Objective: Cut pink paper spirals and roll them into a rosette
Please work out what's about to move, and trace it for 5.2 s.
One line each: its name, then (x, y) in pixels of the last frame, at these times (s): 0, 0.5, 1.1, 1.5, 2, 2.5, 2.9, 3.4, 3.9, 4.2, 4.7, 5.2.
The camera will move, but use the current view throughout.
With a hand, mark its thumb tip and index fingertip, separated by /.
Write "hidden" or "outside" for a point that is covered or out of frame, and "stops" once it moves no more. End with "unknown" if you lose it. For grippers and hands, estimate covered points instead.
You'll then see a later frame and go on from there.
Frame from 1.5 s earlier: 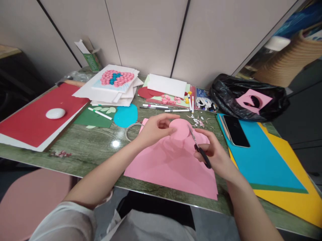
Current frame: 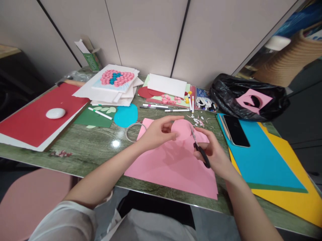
left hand: (179, 135)/(184, 118) (178, 133)/(182, 117) (177, 130)/(180, 115) (175, 129)/(179, 116) (178, 134)/(184, 122) (176, 131)/(181, 119) (175, 130)/(180, 118) (179, 129)/(178, 117) (181, 132)/(180, 117) (182, 136)/(185, 121) (180, 136)/(183, 120) (178, 133)/(181, 118)

